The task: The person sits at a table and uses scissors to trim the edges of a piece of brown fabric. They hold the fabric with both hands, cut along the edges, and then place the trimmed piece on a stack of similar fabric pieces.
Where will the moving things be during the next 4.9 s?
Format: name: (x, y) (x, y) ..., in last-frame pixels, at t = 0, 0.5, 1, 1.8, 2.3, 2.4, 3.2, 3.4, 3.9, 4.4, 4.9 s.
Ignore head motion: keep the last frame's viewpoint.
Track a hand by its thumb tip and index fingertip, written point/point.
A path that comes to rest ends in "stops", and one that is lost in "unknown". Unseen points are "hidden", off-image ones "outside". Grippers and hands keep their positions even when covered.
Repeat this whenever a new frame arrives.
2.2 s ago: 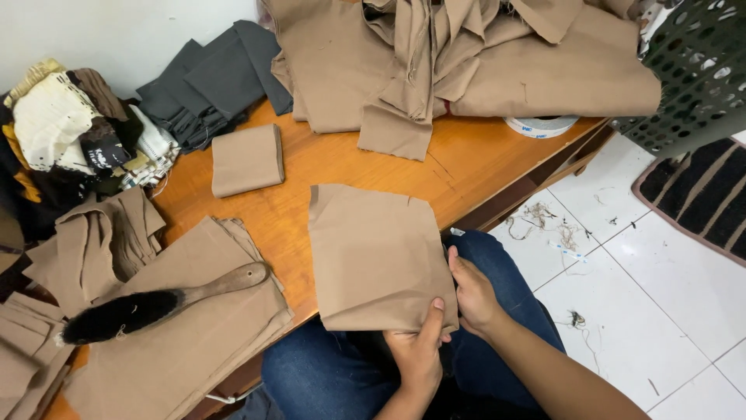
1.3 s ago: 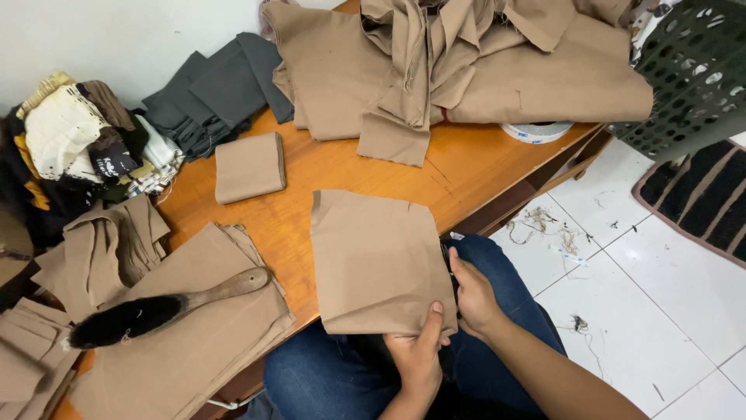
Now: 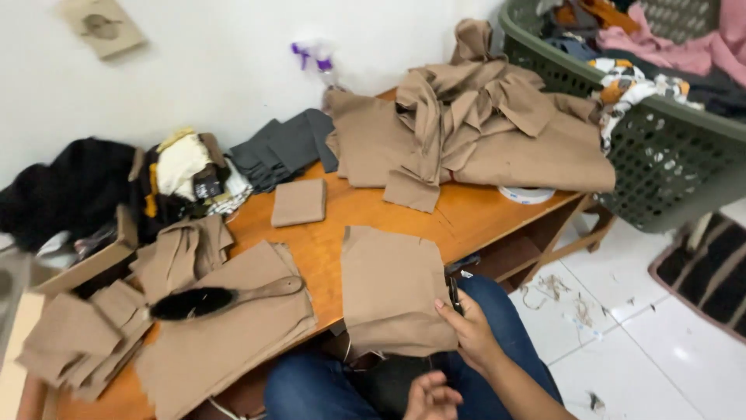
brown fabric piece: (394, 292) (403, 312) (410, 353) outside outside outside outside outside outside outside outside
small black scissors: (455, 292) (466, 318) (469, 355) outside outside outside outside outside outside outside outside
right hand: (436, 302)/(431, 289) (448, 327)/(443, 308) (455, 372)/(445, 335) outside outside outside outside outside outside outside outside

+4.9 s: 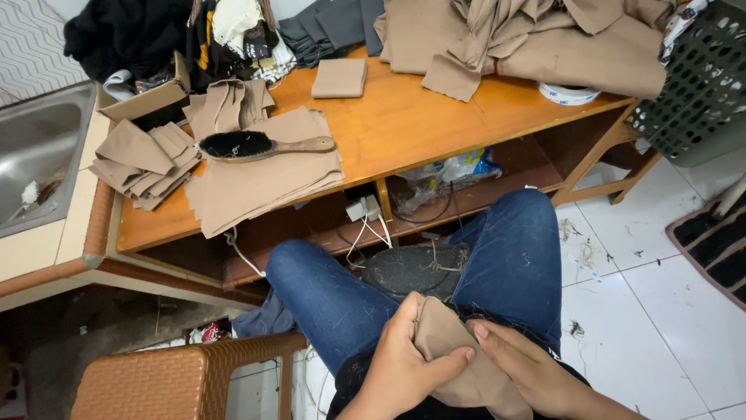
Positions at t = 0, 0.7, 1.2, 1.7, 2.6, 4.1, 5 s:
left hand: (471, 347)/(440, 330) (472, 349)/(440, 332) (472, 348)/(440, 331) (472, 345)/(442, 329) (465, 330)/(444, 329) stops
right hand: (475, 326)/(451, 347) (475, 328)/(460, 354) (475, 327)/(461, 356) (476, 324)/(460, 354) (480, 320)/(450, 334) (483, 321)/(454, 326) (484, 321)/(457, 323)

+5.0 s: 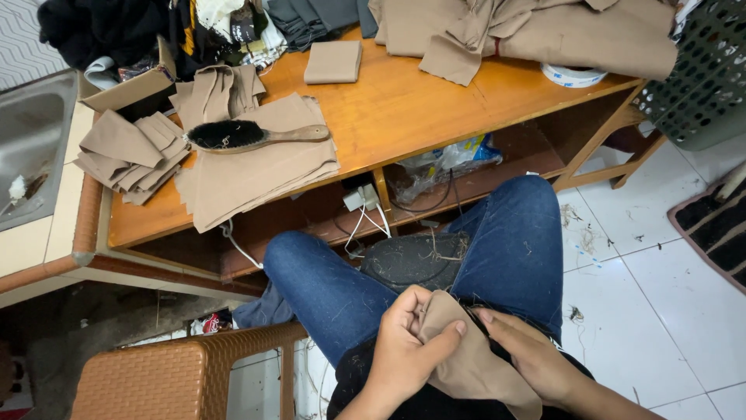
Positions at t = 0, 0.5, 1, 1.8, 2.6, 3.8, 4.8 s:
small black scissors: (477, 318) (475, 319) (475, 319) (476, 318) (476, 318) (475, 316) (501, 314)
left hand: (464, 323)/(440, 323) (465, 325)/(441, 323) (466, 325)/(444, 323) (469, 329)/(450, 324) (471, 331)/(451, 324) (476, 336)/(458, 326) (472, 330)/(451, 332)
right hand: (485, 314)/(458, 316) (481, 313)/(454, 335) (481, 312)/(463, 345) (481, 310)/(453, 329) (480, 309)/(466, 340) (478, 306)/(458, 340) (472, 317)/(471, 325)

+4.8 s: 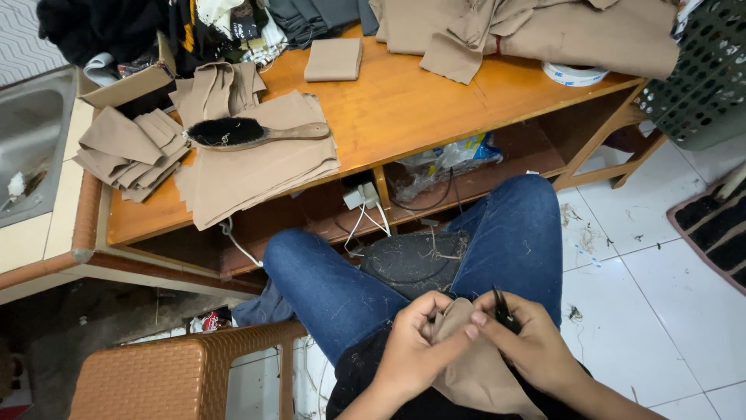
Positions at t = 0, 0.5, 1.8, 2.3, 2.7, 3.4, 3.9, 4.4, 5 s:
small black scissors: (504, 312) (494, 318) (481, 325) (480, 326) stops
left hand: (475, 327)/(453, 329) (449, 305)/(454, 316) (468, 323)/(472, 326) (468, 325)/(470, 327) (469, 325)/(468, 330) (466, 325)/(466, 332) (467, 327)/(467, 334) (471, 336)/(460, 340) (470, 335)/(462, 337)
right hand: (474, 314)/(473, 322) (471, 322)/(477, 334) (479, 315)/(483, 353) (478, 314)/(479, 351) (479, 316)/(485, 353) (475, 315)/(473, 356) (476, 317)/(486, 350) stops

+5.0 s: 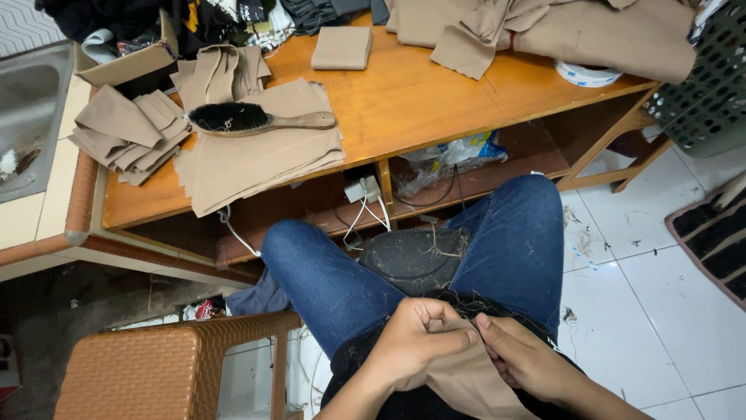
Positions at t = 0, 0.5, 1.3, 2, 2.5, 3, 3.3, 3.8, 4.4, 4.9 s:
brown fabric piece: (469, 375) (469, 364) (421, 314) (428, 304) (428, 303) (429, 300) (428, 299) (447, 307) stops
small black scissors: (479, 328) (488, 322) (505, 321) (514, 295) (521, 292) (528, 290) (530, 289) (525, 288) (563, 299) (577, 274)
left hand: (476, 334)/(467, 336) (459, 308)/(462, 312) (382, 264)/(379, 276) (392, 277)/(364, 270) (391, 272)/(364, 265) (388, 272)/(365, 271) (379, 266)/(361, 270) (468, 343)/(463, 287) (432, 296)/(450, 283) (427, 293)/(447, 280)
right hand: (479, 316)/(488, 355) (494, 329)/(471, 343) (478, 326)/(472, 334) (489, 295)/(490, 307) (499, 292)/(497, 299) (503, 289)/(499, 293) (505, 288)/(504, 293) (501, 287)/(495, 292) (594, 268)/(547, 261) (543, 255)/(556, 277)

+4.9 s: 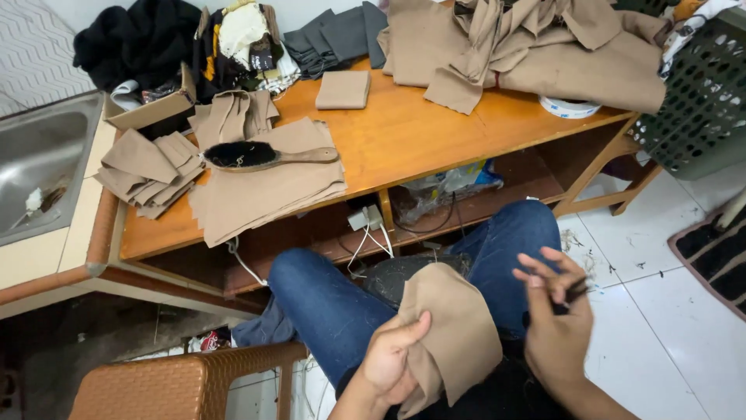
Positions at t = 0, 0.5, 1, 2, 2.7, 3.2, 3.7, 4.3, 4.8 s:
brown fabric piece: (450, 331) (455, 331) (467, 341) (415, 319) (429, 317) (437, 292) (433, 165) (419, 179) (414, 150)
small black scissors: (568, 296) (554, 299) (546, 272) (523, 324) (558, 290) (548, 289) (557, 196) (520, 216) (495, 199)
left hand: (428, 318)/(447, 305) (435, 321)/(451, 301) (450, 337)/(467, 313) (383, 284)/(387, 292) (380, 286)/(374, 284) (386, 293)/(379, 271) (368, 169)/(365, 171) (361, 160)/(385, 151) (408, 107)/(405, 101)
right hand: (535, 279)/(549, 299) (515, 288)/(536, 310) (500, 271)/(534, 289) (478, 339)/(521, 344) (519, 292)/(549, 308) (513, 288)/(539, 302) (514, 190)/(540, 210) (487, 208)/(504, 226) unknown

